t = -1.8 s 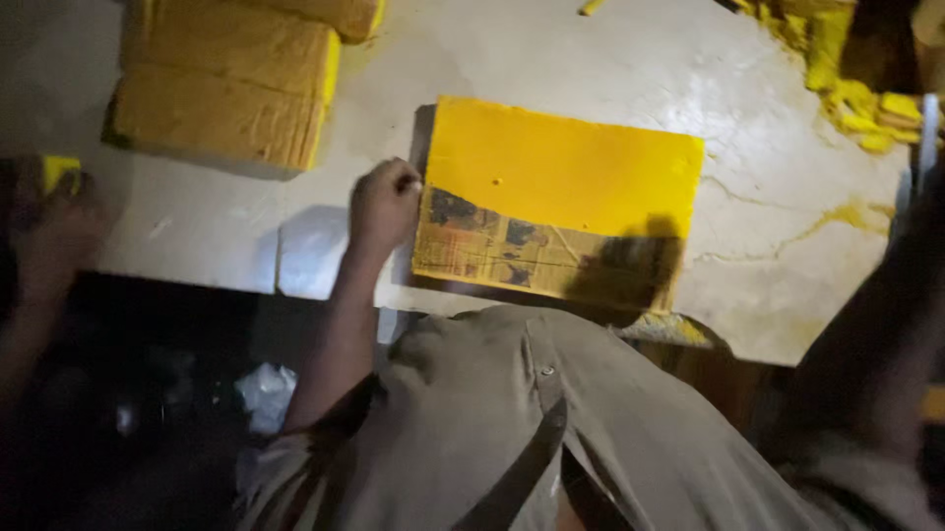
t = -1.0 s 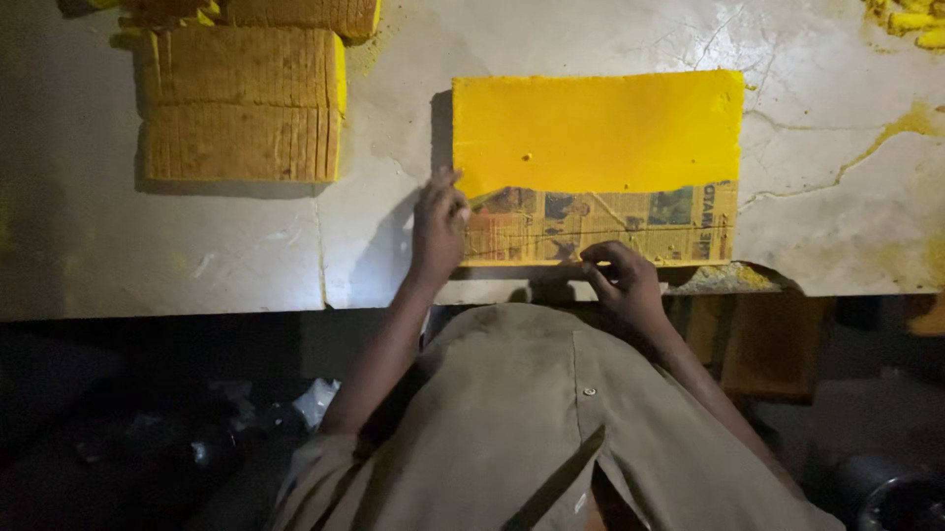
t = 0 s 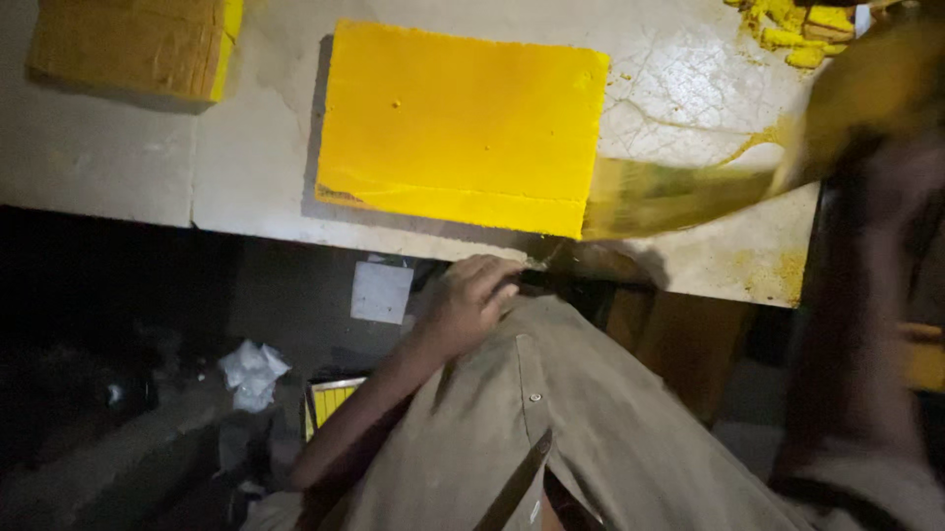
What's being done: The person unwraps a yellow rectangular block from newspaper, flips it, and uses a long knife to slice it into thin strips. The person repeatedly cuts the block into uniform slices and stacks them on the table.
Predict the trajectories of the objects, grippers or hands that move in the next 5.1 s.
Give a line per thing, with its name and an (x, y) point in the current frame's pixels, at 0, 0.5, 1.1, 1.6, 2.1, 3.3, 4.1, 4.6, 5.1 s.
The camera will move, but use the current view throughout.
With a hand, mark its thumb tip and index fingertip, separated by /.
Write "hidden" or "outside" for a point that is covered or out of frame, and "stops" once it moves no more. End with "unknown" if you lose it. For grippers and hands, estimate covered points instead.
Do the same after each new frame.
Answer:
left hand: (514, 291)/(517, 266) (377, 224)/(372, 210) (281, 164)/(272, 162) (320, 201)/(316, 192) (416, 269)/(424, 260) (311, 202)/(301, 191) outside (257, 99)/(300, 104) (380, 158)/(422, 145)
right hand: (830, 159)/(827, 137) (611, 146)/(642, 105) (436, 215)/(440, 201) (379, 258)/(380, 239) (423, 281)/(419, 261) (589, 133)/(581, 145) (361, 32)/outside (677, 139)/(702, 142) (594, 155)/(582, 188)

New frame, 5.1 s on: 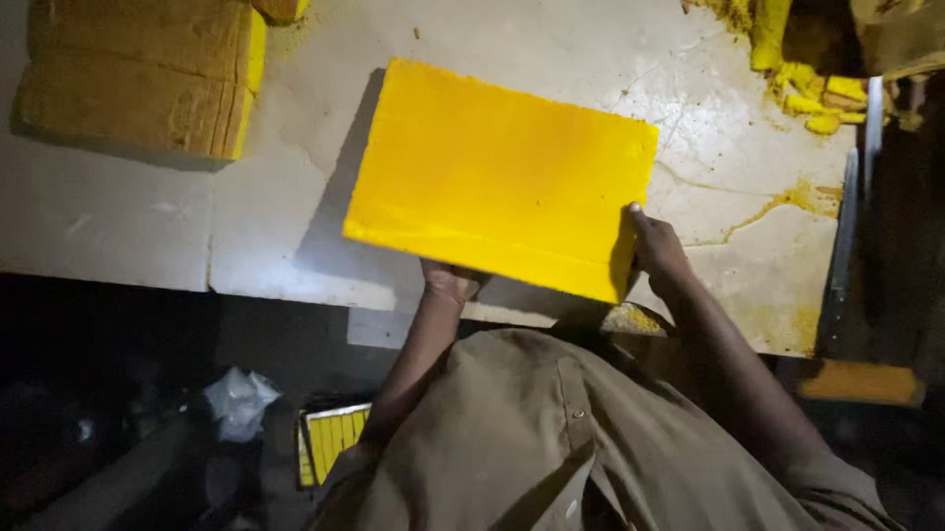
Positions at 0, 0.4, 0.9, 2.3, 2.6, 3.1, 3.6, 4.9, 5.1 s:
large yellow rectangular cake block: (502, 180) (497, 132) (488, 131) (504, 199) (498, 190) stops
long knife: (839, 254) (839, 254) (839, 254) (839, 254) (839, 254) (819, 264) (533, 159) (517, 131) (510, 160)
left hand: (421, 212)/(461, 194) (420, 169)/(452, 137) (506, 270)/(483, 238) (428, 147)/(418, 87) (421, 200)/(407, 151) (405, 281)/(365, 217) (406, 270)/(377, 193) (470, 279)/(479, 207) (465, 258)/(481, 203)
right hand: (640, 212)/(623, 241) (642, 206)/(619, 211) (612, 355)/(614, 340) (590, 159)/(611, 130) (752, 233)/(797, 207) (777, 315)/(809, 293) (517, 231)/(540, 215) (480, 167)/(520, 155) (476, 195)/(514, 178)

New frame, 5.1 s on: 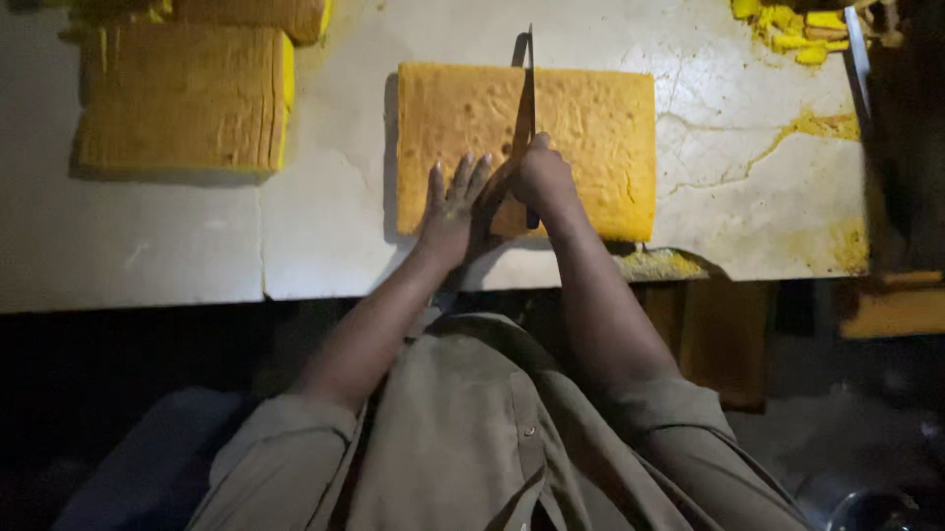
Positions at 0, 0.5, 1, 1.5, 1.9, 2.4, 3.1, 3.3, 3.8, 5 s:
long knife: (532, 118) (535, 271) (497, 117) (471, 88) (466, 74) (462, 208) (598, 149) (601, 102) (603, 91) (584, 271)
left hand: (498, 226)/(508, 168) (511, 240)/(510, 167) (450, 242)/(440, 179) (408, 240)/(410, 212) (439, 242)/(419, 170) (447, 236)/(433, 161) (441, 246)/(426, 174) (451, 254)/(445, 181) (532, 233)/(541, 204) (535, 235)/(547, 185)
right hand: (502, 161)/(535, 140) (539, 319)/(550, 302) (498, 207)/(514, 180) (462, 180)/(488, 146) (456, 158)/(483, 126) (459, 282)/(482, 243) (582, 230)/(596, 211) (589, 189)/(604, 170) (577, 174)/(603, 147) (590, 314)/(595, 300)

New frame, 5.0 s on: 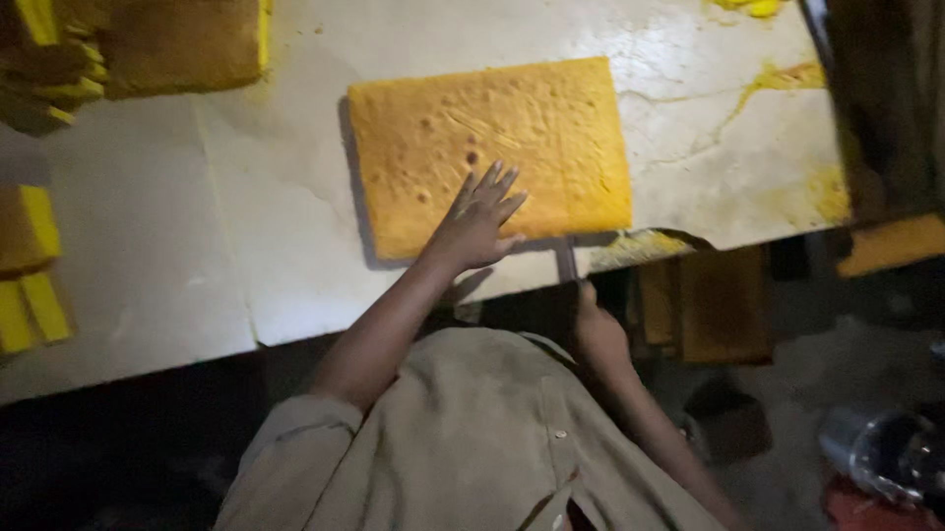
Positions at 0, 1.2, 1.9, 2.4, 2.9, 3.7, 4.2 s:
long knife: (569, 263) (516, 279) outside (715, 171) (570, 174) (524, 194) (531, 256)
narrow yellow cake strip: hidden hidden hidden (631, 121) (450, 246) stops
left hand: (512, 237)/(515, 185) (438, 213)/(417, 184) (416, 79)/(402, 48) (643, 82)/(646, 39) (426, 253)/(379, 221) (524, 233)/(511, 195) (526, 239)/(511, 196)
right hand: (582, 303)/(585, 288) (586, 260)/(559, 240) outside/(541, 0) (657, 244)/(670, 233) (574, 253)/(572, 244) (540, 270)/(549, 238) (548, 333)/(553, 308)

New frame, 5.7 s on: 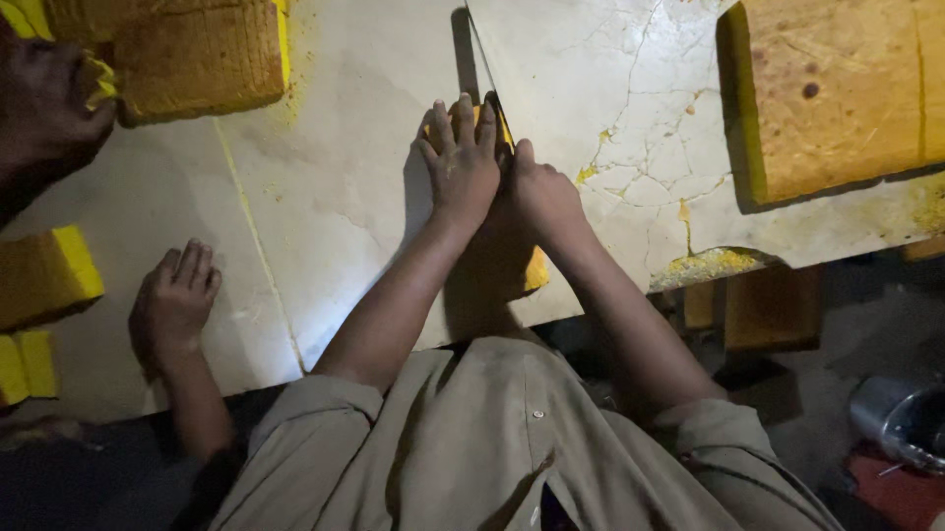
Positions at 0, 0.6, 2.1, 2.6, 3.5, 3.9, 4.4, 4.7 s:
long knife: (495, 91) (523, 189) (707, 39) (709, 188) (578, 190) (589, 251) (602, 291) (575, 202)
narrow yellow cake strip: (490, 199) (490, 199) (370, 91) (497, 245) (510, 275) stops
left hand: (505, 149)/(487, 96) (525, 235)/(510, 187) (444, 100)/(390, 4) (550, 265)/(538, 181) (580, 250)/(569, 211) (584, 252)/(570, 207) (577, 248)/(565, 201) (571, 242)/(557, 200)
right hand: (512, 181)/(528, 159) (542, 268)/(546, 239) (684, 143)/(686, 137) (719, 260)/(734, 251) (592, 285)/(607, 249) (606, 344)/(616, 297) (605, 376)/(621, 323) (578, 305)/(596, 262)

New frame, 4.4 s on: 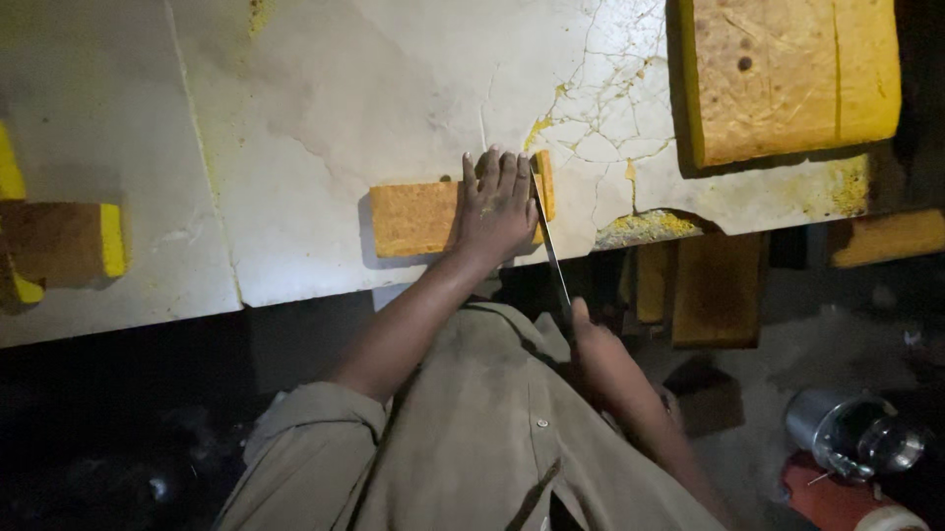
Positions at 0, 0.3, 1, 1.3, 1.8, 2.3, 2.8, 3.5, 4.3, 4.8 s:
long knife: (552, 254) (530, 161) (524, 158) (540, 258) (515, 187) (507, 156) (509, 191) (501, 169) (483, 165) (477, 155)
left hand: (529, 204)/(519, 155) (523, 199)/(513, 156) (516, 193)/(504, 146) (517, 206)/(506, 159) (507, 203)/(496, 156) (503, 197)/(489, 151) (502, 198)/(488, 149) (490, 202)/(477, 152) (482, 201)/(465, 156) (474, 197)/(460, 151)
right hand: (550, 336)/(568, 286) (528, 265)/(548, 223) (514, 262)/(541, 223) (538, 334)/(557, 296) (508, 287)/(535, 236) (506, 265)/(528, 219) (518, 285)/(532, 243) (500, 273)/(520, 225) (488, 276)/(511, 238) (476, 262)/(499, 212)

